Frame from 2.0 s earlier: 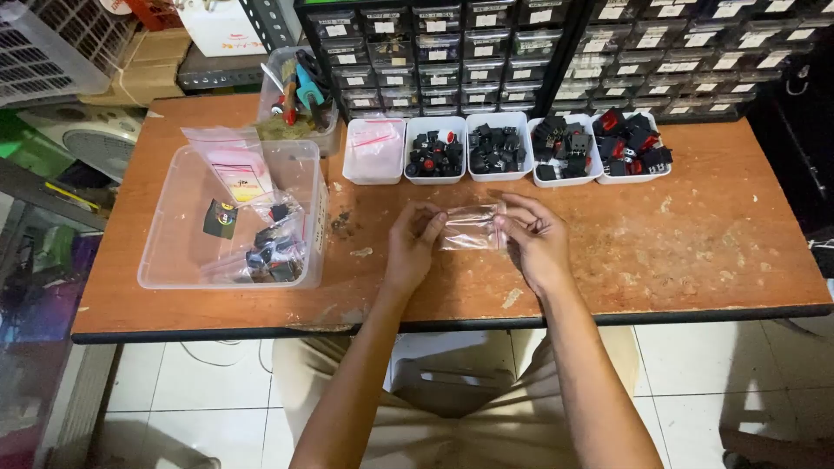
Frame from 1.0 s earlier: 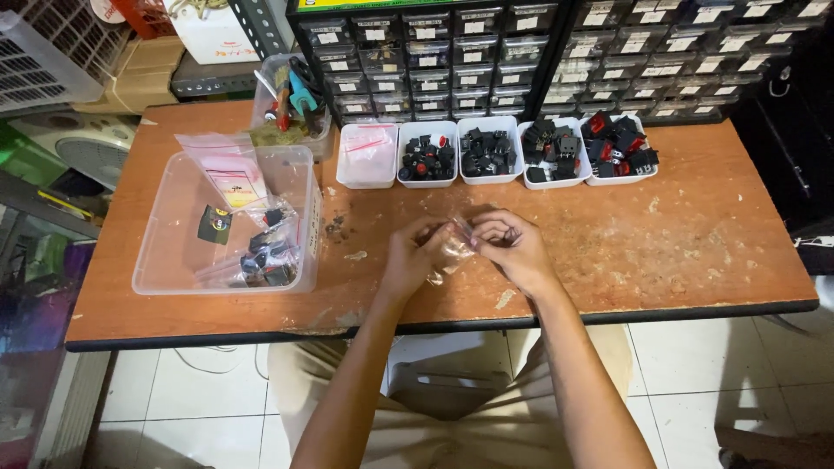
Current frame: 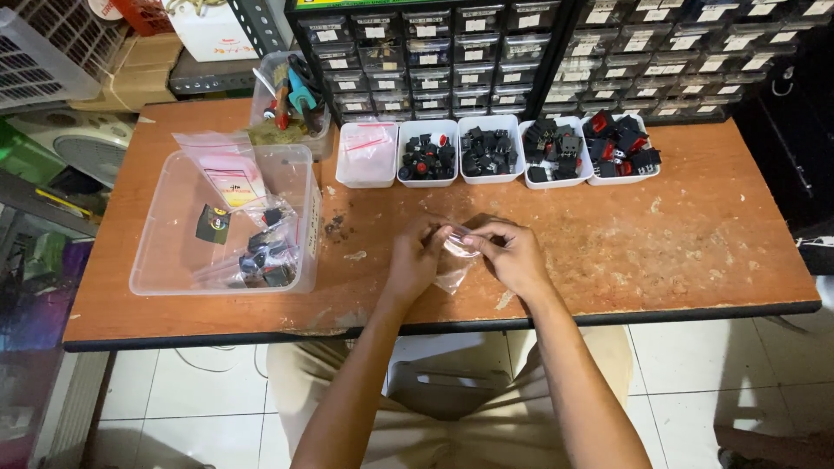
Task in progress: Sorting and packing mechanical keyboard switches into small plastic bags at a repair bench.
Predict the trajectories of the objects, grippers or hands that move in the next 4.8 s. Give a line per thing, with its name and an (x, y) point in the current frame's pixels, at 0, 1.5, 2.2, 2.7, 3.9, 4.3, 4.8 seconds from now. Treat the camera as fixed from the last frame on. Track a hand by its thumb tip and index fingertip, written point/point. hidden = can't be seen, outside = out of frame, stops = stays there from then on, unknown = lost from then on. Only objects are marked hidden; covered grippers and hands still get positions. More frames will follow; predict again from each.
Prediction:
small clear zip bag: (456, 261) (450, 216) (466, 217) (465, 218) (448, 214) (459, 211) (468, 219)
left hand: (450, 227)/(451, 225) (476, 238)/(457, 234) (478, 236)/(473, 236) (469, 233)/(452, 218) (459, 231)/(457, 223) (455, 222)/(463, 198) (439, 216)/(429, 206)
right hand: (465, 243)/(466, 238) (474, 234)/(478, 225) (476, 230)/(478, 222) (474, 237)/(476, 232) (459, 255)/(467, 254) (472, 238)/(465, 226) (486, 239)/(484, 234)

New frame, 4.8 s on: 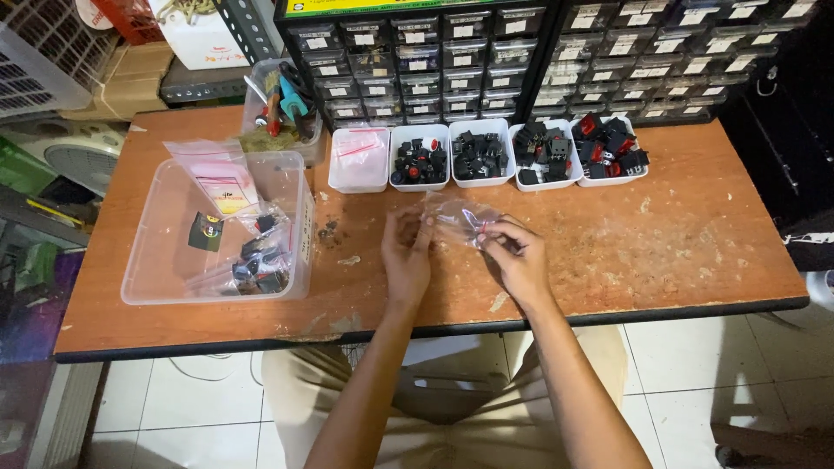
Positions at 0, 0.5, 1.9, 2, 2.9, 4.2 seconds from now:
small clear zip bag: (459, 221) (468, 237) (461, 226) (459, 228) (465, 229) (466, 236)
black switch: hidden hidden (554, 155) (542, 173) (499, 213) (486, 224)
left hand: (430, 219)/(420, 210) (482, 262)/(467, 216) (480, 243)/(458, 204) (479, 240)/(456, 203) (483, 251)/(460, 213) (492, 257)/(466, 224)
right hand: (477, 241)/(475, 236) (482, 239)/(481, 238) (562, 150)/(574, 132) (545, 178)/(566, 143) (503, 223)/(513, 208) (492, 228)/(504, 215)

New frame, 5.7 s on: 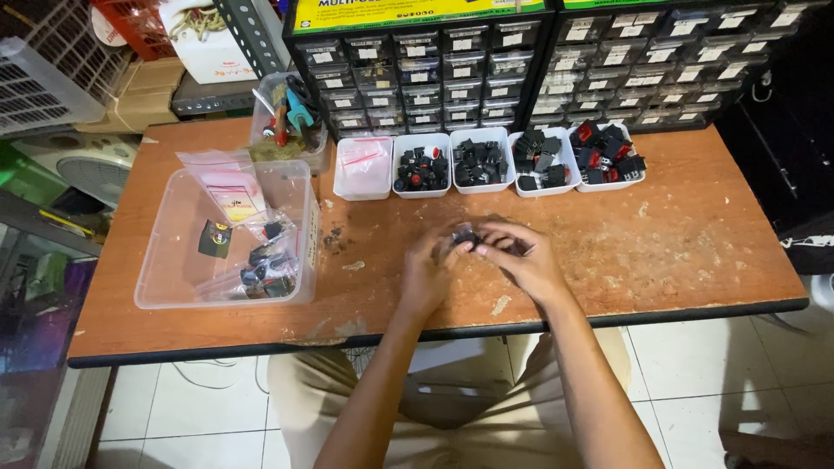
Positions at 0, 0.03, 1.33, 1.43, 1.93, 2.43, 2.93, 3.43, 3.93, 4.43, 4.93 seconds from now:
small clear zip bag: (460, 238) (460, 238) (463, 231) (461, 231) (471, 237) (465, 236) (472, 222) (476, 223) (468, 236) stops
black switch: (465, 237) (464, 237) (464, 230) (462, 230) (469, 236) (465, 242) (470, 233) (475, 233) (468, 257) (462, 260) (467, 254)
left hand: (474, 244)/(462, 219) (474, 243)/(462, 220) (461, 240)/(445, 210) (462, 241)/(445, 211) (460, 242)/(456, 222) (461, 239)/(456, 221) (460, 240)/(457, 220) (452, 233)/(448, 215) (470, 249)/(464, 239) (464, 246)/(461, 232) (463, 243)/(458, 226)
right hand: (476, 257)/(480, 230) (474, 262)/(479, 227) (481, 250)/(479, 235) (480, 248)/(477, 232) (486, 246)/(474, 230) (483, 255)/(474, 243) (493, 231)/(486, 223) (499, 225)/(493, 220) (486, 237)/(484, 240) (488, 254)/(482, 252) (482, 242)/(484, 244)

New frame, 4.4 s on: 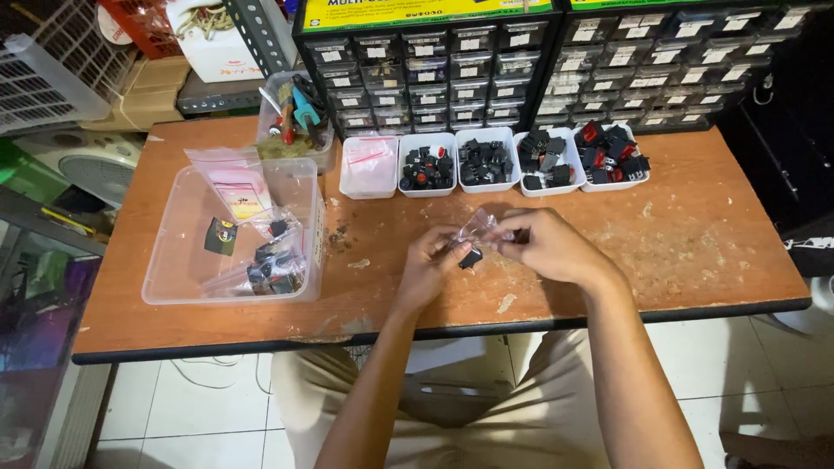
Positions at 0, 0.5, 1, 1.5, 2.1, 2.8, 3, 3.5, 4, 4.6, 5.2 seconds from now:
small clear zip bag: (474, 237) (477, 232) (475, 235) (481, 226) (481, 231) (443, 219) (446, 220) (450, 218) (455, 222) (478, 235) (472, 231)
black switch: (469, 258) (473, 253) (469, 255) (478, 246) (485, 244) (454, 236) (457, 236) (457, 233) (460, 236) (474, 255) (472, 252)
left hand: (470, 245)/(467, 231) (470, 242)/(464, 225) (462, 237)/(462, 232) (466, 237)/(459, 223) (478, 254)/(472, 233) (436, 222)/(438, 219) (440, 221)/(442, 218) (461, 232)/(448, 217) (469, 245)/(452, 217) (474, 243)/(474, 234) (462, 243)/(449, 220)
right hand: (496, 252)/(489, 250) (490, 240)/(492, 242) (491, 260)/(496, 266) (499, 223)/(495, 219) (490, 240)/(486, 236) (475, 251)/(474, 226) (474, 258)/(476, 229) (477, 255)/(479, 230) (476, 254)/(478, 229) (477, 249)/(479, 232) (481, 248)/(478, 236)

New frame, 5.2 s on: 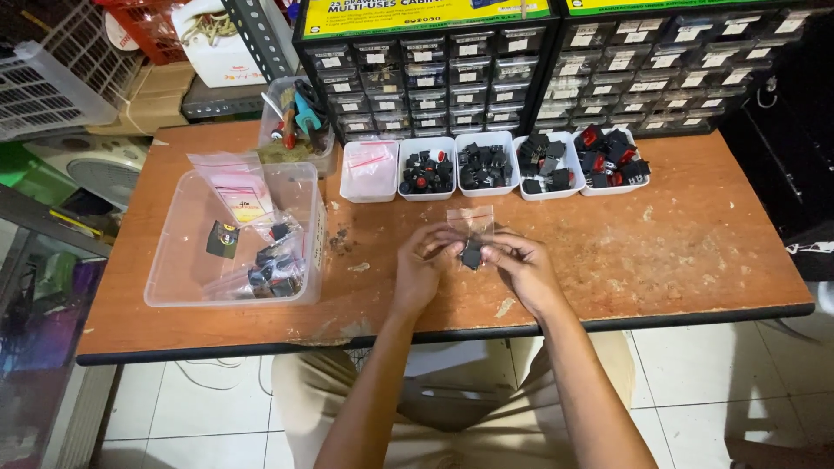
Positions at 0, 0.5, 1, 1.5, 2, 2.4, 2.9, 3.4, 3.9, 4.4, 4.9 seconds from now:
left hand: (460, 246)/(448, 223) (464, 246)/(451, 221) (475, 252)/(473, 242) (469, 244)/(468, 238) (481, 247)/(476, 238) (464, 244)/(457, 226) (464, 245)/(455, 225) (475, 248)/(467, 229) (462, 244)/(451, 223) (453, 237)/(440, 220) (458, 240)/(446, 222)
right hand: (479, 251)/(476, 239) (479, 257)/(488, 222) (479, 256)/(491, 225) (478, 248)/(479, 238) (475, 256)/(478, 235) (483, 253)/(489, 230) (472, 257)/(477, 246) (480, 251)/(484, 242) (503, 235)/(498, 229) (491, 248)/(490, 240) (489, 246)/(488, 236)

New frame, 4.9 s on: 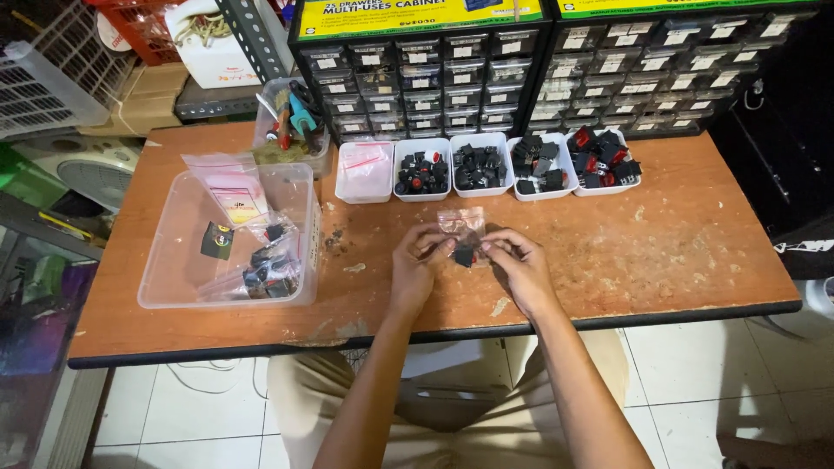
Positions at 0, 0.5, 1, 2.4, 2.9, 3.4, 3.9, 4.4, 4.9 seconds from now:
small clear zip bag: (463, 236) (472, 242) (473, 249) (472, 261) (471, 268) (471, 266) (478, 266) (478, 273) (478, 273)
black switch: (463, 255) (469, 263) (469, 260) (472, 273) (471, 281) stops
left hand: (453, 240)/(442, 222) (476, 256)/(468, 235) (467, 243)/(465, 233) (459, 243)/(459, 234) (465, 246)/(465, 237) (460, 242)/(462, 234) (466, 242)/(465, 235) (467, 246)/(469, 241) (474, 250)/(474, 245)
right hand: (484, 246)/(483, 235) (469, 262)/(471, 252) (478, 244)/(477, 239) (484, 242)/(478, 234) (476, 246)/(474, 236) (480, 244)/(477, 237) (487, 242)/(484, 234) (470, 251)/(472, 238) (470, 250)/(471, 239)

